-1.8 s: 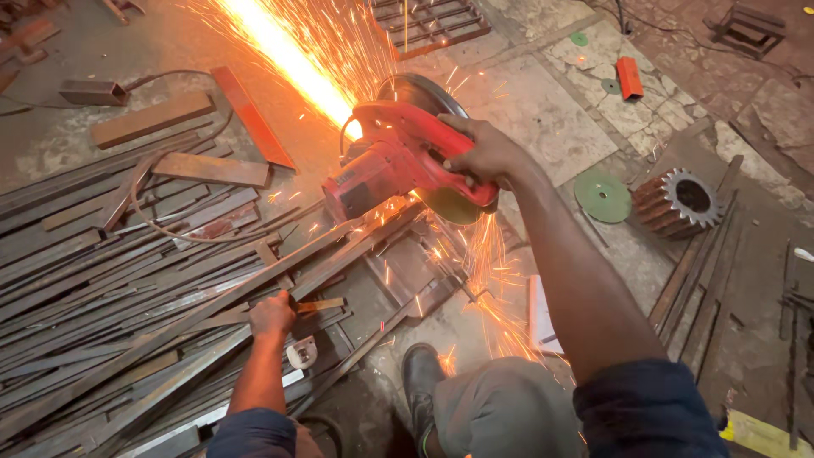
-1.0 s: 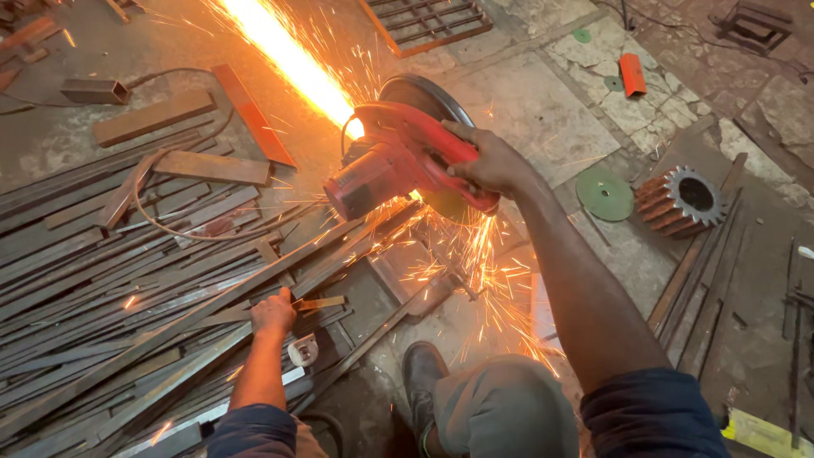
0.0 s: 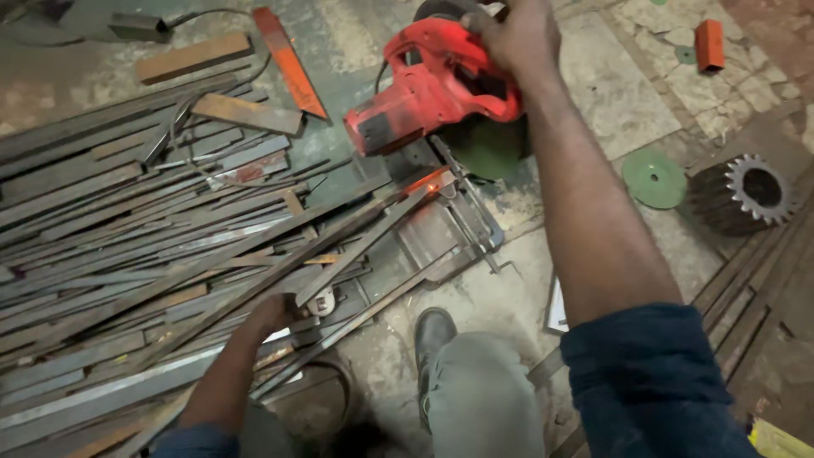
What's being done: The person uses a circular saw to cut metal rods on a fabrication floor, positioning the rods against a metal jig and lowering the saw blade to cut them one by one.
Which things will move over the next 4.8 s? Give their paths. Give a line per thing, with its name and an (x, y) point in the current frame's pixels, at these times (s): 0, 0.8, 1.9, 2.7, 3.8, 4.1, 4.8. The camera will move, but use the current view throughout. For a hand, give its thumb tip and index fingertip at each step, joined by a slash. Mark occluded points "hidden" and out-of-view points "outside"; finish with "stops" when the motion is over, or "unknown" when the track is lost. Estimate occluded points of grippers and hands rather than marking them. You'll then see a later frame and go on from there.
red chop saw: (430, 95) (439, 92) (434, 81) (451, 118) (444, 107) stops
long flat steel bar: (293, 307) (356, 302) stops
long flat steel bar: (261, 282) (252, 288) (245, 281) (272, 276) stops
left hand: (308, 312)/(298, 307) (300, 278)/(296, 259) (303, 262)/(293, 246) (326, 253)/(318, 247) (325, 250)/(321, 247) (328, 251)/(323, 247) (336, 249)/(321, 248)
right hand: (466, 20)/(485, 0) (486, 20)/(501, 0) outside (501, 140)/(508, 86) (481, 101)/(477, 85) (480, 104)/(483, 67) (485, 112)/(501, 63)

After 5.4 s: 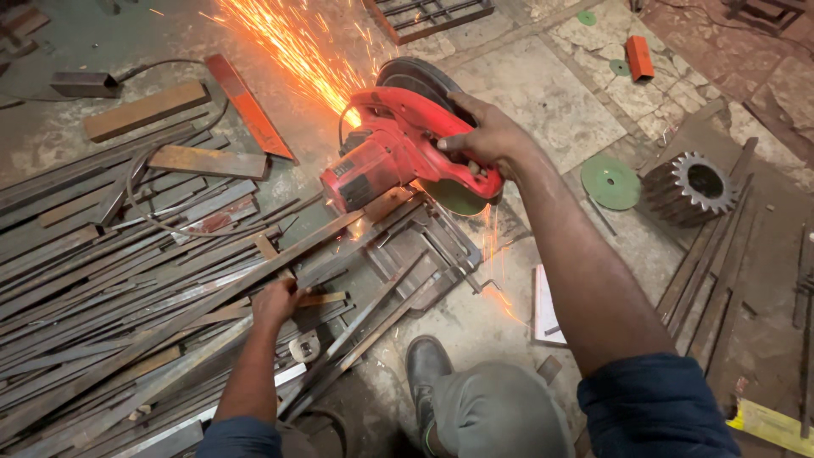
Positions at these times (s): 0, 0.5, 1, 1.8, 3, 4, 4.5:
red chop saw: (404, 149) (406, 149) (403, 150) (404, 153) (385, 130) (384, 109) (381, 112)
long flat steel bar: (246, 323) (246, 322) (244, 325) (242, 326) (202, 314) (310, 275) (236, 332)
left hand: (309, 290)/(296, 286) (306, 290)/(294, 288) (299, 295)/(290, 290) (292, 301)/(292, 286) (267, 285)/(268, 281) (344, 273)/(318, 267) (308, 293)/(287, 297)
right hand: (442, 147)/(450, 95) (442, 144)/(441, 93) (444, 149)/(444, 100) (446, 154)/(442, 113) (392, 83)/(401, 49) (346, 335)/(342, 326) (403, 54)/(410, 18)

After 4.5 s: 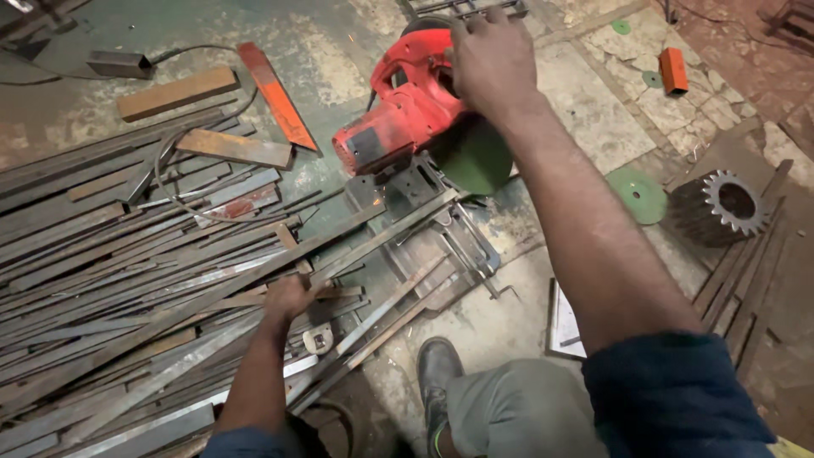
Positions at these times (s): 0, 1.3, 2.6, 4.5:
red chop saw: (413, 108) (430, 140) (431, 144) (422, 124)
long flat steel bar: (257, 317) (265, 308) (269, 305) (273, 395)
left hand: (328, 283)/(307, 286) (331, 277)/(309, 281) (311, 281)/(309, 273) (292, 380)/(291, 374)
right hand: (444, 50)/(454, 14) (479, 145)/(475, 91) (484, 150)/(488, 95) (470, 56)/(485, 51)

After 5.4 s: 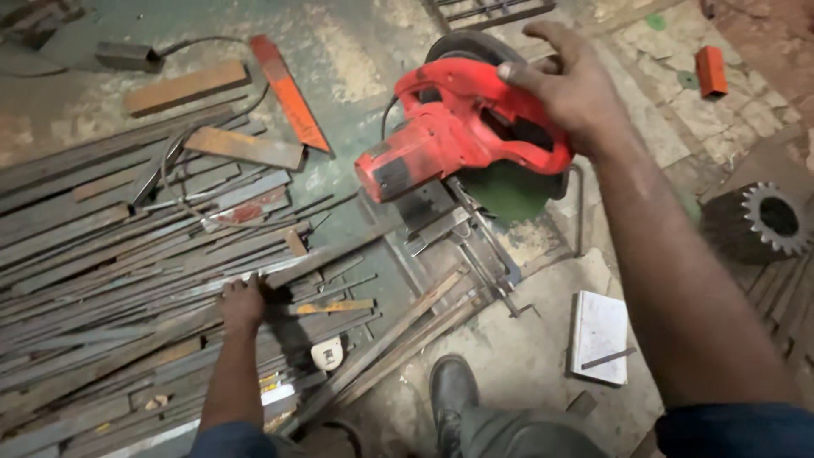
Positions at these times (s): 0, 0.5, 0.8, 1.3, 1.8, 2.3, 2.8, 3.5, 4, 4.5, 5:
red chop saw: (455, 130) (456, 132) (461, 134) (458, 140) (456, 150) (455, 152) (456, 154) (452, 152) (454, 157) (459, 157) (433, 130)
long flat steel bar: (203, 316) (215, 318) (254, 341) (263, 323) (267, 322) (267, 322) (267, 320) (269, 321) (274, 315) (275, 312) (259, 299)
left hand: (257, 287)/(254, 268) (272, 294)/(274, 285) (326, 288)/(332, 267) (339, 284)/(338, 266) (349, 280)/(341, 264) (349, 280)/(343, 264) (347, 281)/(342, 262) (339, 277)/(344, 266) (342, 267)/(342, 263) (349, 277)/(344, 260) (327, 263)/(318, 269)
right hand: (506, 74)/(530, 30) (500, 74)/(524, 29) (505, 84)/(531, 40) (498, 111)/(516, 78) (506, 151)/(514, 103) (507, 153)/(518, 103) (509, 155)/(520, 107) (501, 151)/(518, 98) (510, 168)/(524, 108) (515, 173)/(528, 117) (445, 100)/(464, 47)

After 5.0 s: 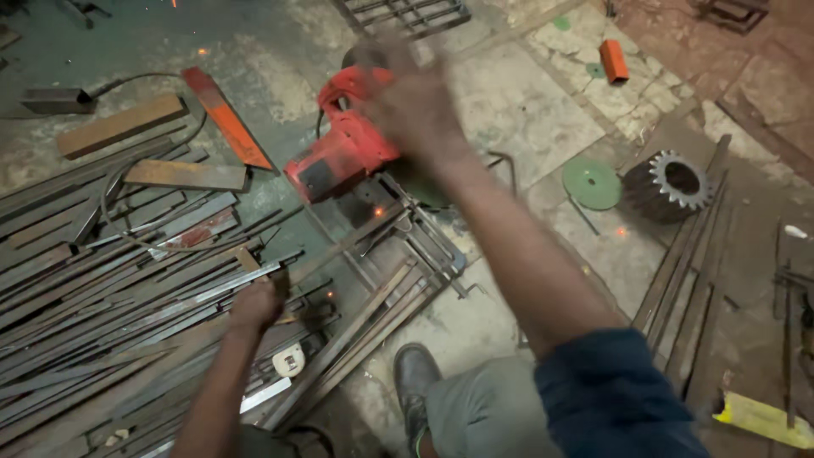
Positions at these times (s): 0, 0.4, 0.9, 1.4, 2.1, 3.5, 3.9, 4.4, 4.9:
red chop saw: (356, 140) (357, 125) (357, 125) (357, 125) (371, 134) (380, 156) (382, 157) stops
long flat steel bar: (219, 328) (164, 244) (373, 243) (227, 345) (225, 347) (233, 343) stops
left hand: (284, 283)/(277, 291) (216, 268)/(218, 234) (356, 260)/(347, 247) (275, 309)/(271, 309) (274, 307)/(273, 308) (277, 307)/(276, 305) (279, 312)/(276, 308) (278, 316)/(278, 299) (280, 319)/(277, 303)
right hand: (356, 110)/(363, 63) (252, 263)/(245, 248) (264, 317)/(263, 313) (425, 160)/(410, 163) (414, 111)/(401, 75) (432, 159)/(428, 100) (432, 159)/(430, 100) (432, 163)/(424, 123) (434, 167)/(427, 127)

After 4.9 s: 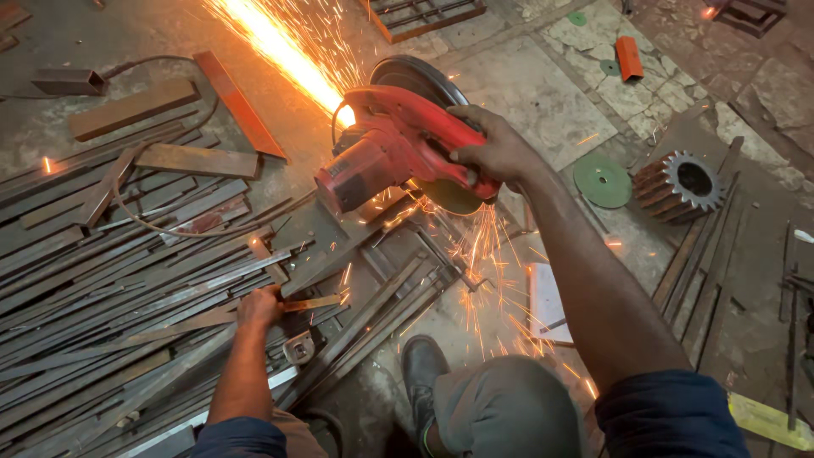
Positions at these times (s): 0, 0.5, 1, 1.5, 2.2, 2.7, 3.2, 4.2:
red chop saw: (401, 150) (400, 152) (398, 146) (386, 126) stops
long flat steel bar: (234, 329) (233, 331) (235, 332) (228, 336) (248, 384) (282, 366) (314, 349) (616, 385)
white notepad: (548, 305) (548, 305) (548, 305) (548, 305) (547, 303) (588, 275) (625, 246) (625, 246)
thin dark pen: (553, 326) (553, 326) (553, 326) (553, 326) (559, 320) (582, 299) (625, 259) (625, 259)
left hand: (284, 306)/(280, 289) (285, 305)/(281, 289) (286, 300)/(282, 294) (272, 322)/(256, 308) (239, 393)/(229, 372) unknown
right hand: (454, 157)/(448, 115) (456, 159)/(454, 109) (447, 116)/(456, 96) (395, 270)/(395, 243) (533, 316)/(541, 327) (564, 288)/(563, 292) (599, 292)/(610, 289) (621, 393)/(618, 382)

